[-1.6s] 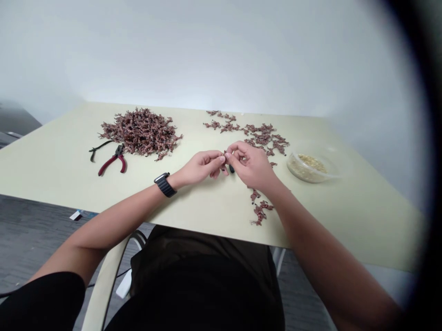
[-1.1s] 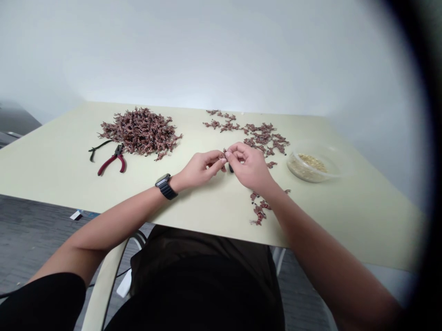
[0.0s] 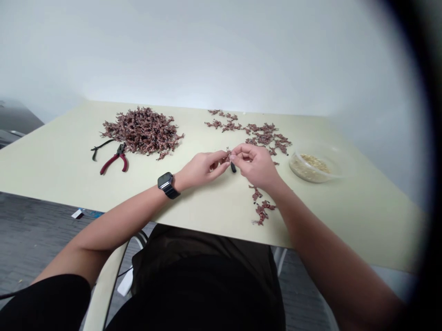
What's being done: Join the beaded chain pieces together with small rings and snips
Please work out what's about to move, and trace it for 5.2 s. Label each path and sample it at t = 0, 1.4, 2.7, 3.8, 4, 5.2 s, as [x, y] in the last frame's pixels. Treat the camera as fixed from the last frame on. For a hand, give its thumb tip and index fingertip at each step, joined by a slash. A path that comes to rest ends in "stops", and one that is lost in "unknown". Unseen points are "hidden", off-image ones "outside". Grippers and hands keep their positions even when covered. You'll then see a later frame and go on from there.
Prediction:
black-handled pliers: [233, 165] [233, 165] [233, 165] [231, 149] [230, 151] [246, 144]
small reddish-brown beaded piece: [228, 154] [226, 154] [228, 152] [224, 152] [224, 153] [218, 153]
left hand: [230, 166]/[227, 167] [231, 159]/[228, 166] [228, 163]/[227, 164] [224, 151]/[230, 159] [225, 152]/[229, 162] [219, 144]/[224, 155]
right hand: [229, 157]/[233, 161] [230, 154]/[231, 155] [229, 153]/[232, 160] [247, 142]/[246, 153] [225, 164]/[233, 146] [242, 147]/[245, 150]

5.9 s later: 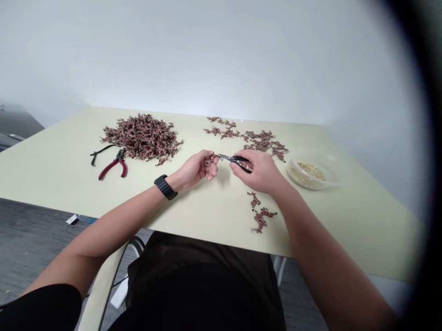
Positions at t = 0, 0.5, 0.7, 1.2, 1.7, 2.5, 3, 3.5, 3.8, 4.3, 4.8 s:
small reddish-brown beaded piece: [212, 160] [213, 160] [215, 161] [216, 147] [213, 157] [216, 150] [212, 158] [216, 155] [215, 147] [210, 156] [210, 158]
left hand: [214, 152]/[217, 163] [214, 152]/[217, 164] [216, 152]/[220, 163] [218, 155]/[220, 153] [215, 150]/[218, 161] [220, 157]/[219, 161] [213, 151]/[218, 163] [217, 153]/[219, 162] [219, 158]/[219, 156] [211, 149]/[214, 161] [213, 152]/[213, 165]
right hand: [232, 165]/[234, 164] [232, 165]/[235, 167] [231, 165]/[237, 169] [231, 154]/[229, 168] [230, 164]/[231, 162] [230, 159]/[232, 170] [229, 163]/[231, 162] [227, 162]/[231, 169] [228, 156]/[228, 168] [228, 164]/[229, 160] [230, 165]/[230, 165]

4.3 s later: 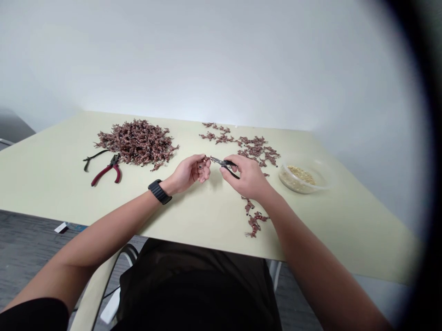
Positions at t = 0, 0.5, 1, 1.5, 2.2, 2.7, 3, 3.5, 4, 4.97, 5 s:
small reddish-brown beaded piece: [205, 162] [205, 164] [209, 164] [208, 154] [208, 162] [209, 152] [211, 152] [211, 162] [208, 154] [209, 163] [209, 163]
left hand: [206, 155]/[209, 167] [208, 157]/[208, 170] [210, 159]/[213, 167] [212, 164]/[215, 157] [207, 156]/[214, 164] [213, 164]/[215, 162] [213, 158]/[217, 159] [210, 157]/[216, 165] [209, 161]/[215, 153] [212, 165]/[208, 176] [213, 166]/[207, 176]
right hand: [222, 169]/[223, 165] [224, 171]/[224, 170] [223, 169]/[225, 172] [222, 162]/[221, 173] [224, 168]/[223, 163] [223, 163]/[223, 174] [225, 163]/[226, 167] [224, 168]/[225, 169] [222, 162]/[220, 174] [224, 173]/[223, 167] [224, 173]/[223, 168]

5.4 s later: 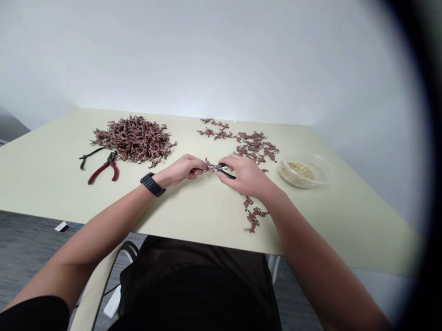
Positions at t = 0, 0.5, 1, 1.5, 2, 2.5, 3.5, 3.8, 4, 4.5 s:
black-handled pliers: [221, 167] [219, 162] [223, 161] [223, 161] [219, 159] [228, 157] [221, 159] [229, 156] [226, 158] [226, 160]
small reddish-brown beaded piece: [207, 165] [207, 157] [207, 156] [207, 157] [208, 153] [208, 154] [207, 155] [206, 149] [206, 152] [208, 157]
left hand: [209, 166]/[211, 173] [209, 157]/[207, 167] [207, 156]/[208, 160] [207, 156]/[209, 160] [207, 159]/[212, 148] [211, 157]/[214, 156] [208, 160]/[215, 151] [208, 153]/[212, 154] [208, 154]/[211, 162] [210, 159]/[210, 168]
right hand: [221, 173]/[219, 167] [217, 167]/[220, 168] [220, 165]/[221, 165] [220, 165]/[222, 167] [219, 159]/[219, 169] [224, 162]/[227, 161] [223, 160]/[223, 171] [224, 160]/[225, 166] [224, 163]/[224, 162] [225, 165]/[225, 165]

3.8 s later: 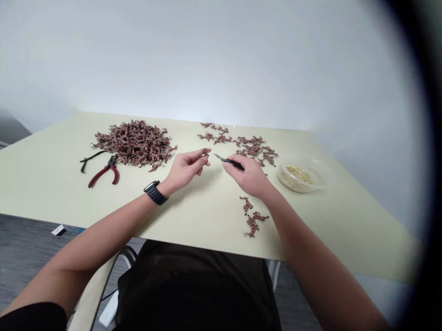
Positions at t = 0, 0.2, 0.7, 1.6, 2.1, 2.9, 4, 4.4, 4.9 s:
black-handled pliers: [229, 161] [226, 162] [226, 165] [229, 161] [225, 166] [222, 168] [226, 164] stops
small reddish-brown beaded piece: [206, 154] [206, 157] [208, 161] [206, 158] [207, 161] [206, 161] [199, 160] [199, 160] [189, 149]
left hand: [208, 158]/[212, 159] [209, 158]/[211, 166] [210, 163]/[210, 173] [206, 162]/[207, 171] [206, 167]/[202, 176] [207, 168]/[204, 176] [201, 159]/[198, 163] [199, 158]/[197, 163] [190, 149]/[188, 151]

